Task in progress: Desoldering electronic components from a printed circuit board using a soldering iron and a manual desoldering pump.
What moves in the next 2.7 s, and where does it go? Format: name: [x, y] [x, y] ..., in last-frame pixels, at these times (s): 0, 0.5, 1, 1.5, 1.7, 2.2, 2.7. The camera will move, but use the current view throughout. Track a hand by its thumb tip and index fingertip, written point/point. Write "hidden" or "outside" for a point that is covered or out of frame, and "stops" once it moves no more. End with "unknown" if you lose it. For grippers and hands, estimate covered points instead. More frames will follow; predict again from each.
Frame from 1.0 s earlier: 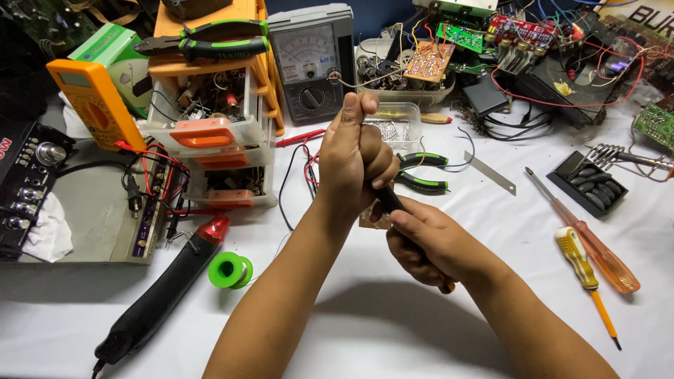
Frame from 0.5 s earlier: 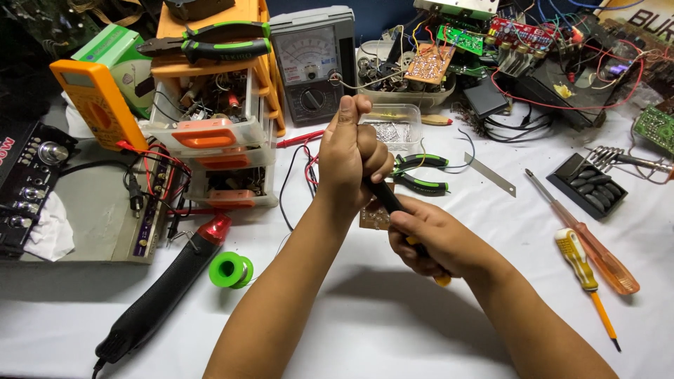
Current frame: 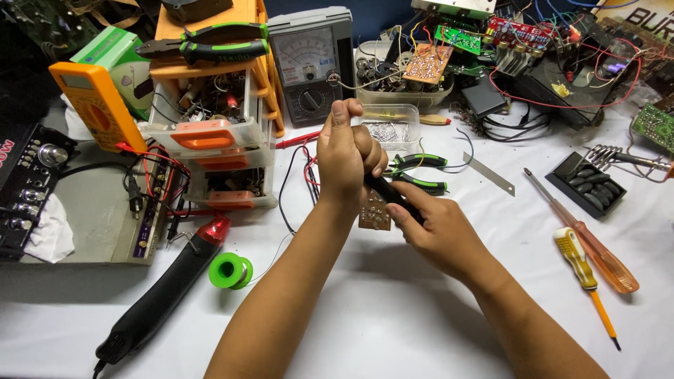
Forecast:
left hand: [335, 104]/[360, 110] [332, 108]/[358, 113] [334, 111]/[360, 115] [330, 108]/[357, 114] [333, 105]/[358, 115] [332, 111]/[357, 120] [336, 112]/[360, 125]
right hand: [394, 204]/[386, 185] [393, 200]/[396, 182] [396, 197]/[401, 181] [391, 195]/[386, 181] [398, 204]/[385, 194] [395, 200]/[396, 181] [397, 203]/[397, 187]

